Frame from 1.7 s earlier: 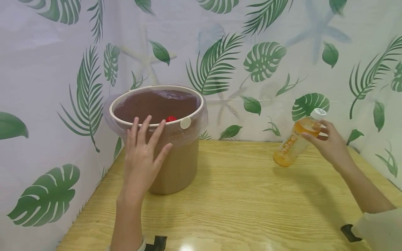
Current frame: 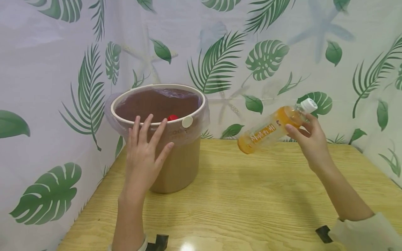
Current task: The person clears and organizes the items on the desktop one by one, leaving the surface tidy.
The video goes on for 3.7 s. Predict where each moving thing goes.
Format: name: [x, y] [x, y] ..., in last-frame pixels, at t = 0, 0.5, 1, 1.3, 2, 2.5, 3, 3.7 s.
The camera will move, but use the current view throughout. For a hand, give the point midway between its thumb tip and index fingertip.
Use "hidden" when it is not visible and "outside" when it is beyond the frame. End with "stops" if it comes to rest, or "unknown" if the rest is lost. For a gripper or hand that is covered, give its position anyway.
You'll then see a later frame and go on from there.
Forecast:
clear plastic bottle with orange label and white cap: [276, 127] [275, 117] [273, 104] [267, 95] [234, 85] [213, 89] [202, 92] [193, 95]
right hand: [290, 119] [293, 112] [294, 102] [290, 94] [259, 86] [240, 87] [229, 88] [215, 92]

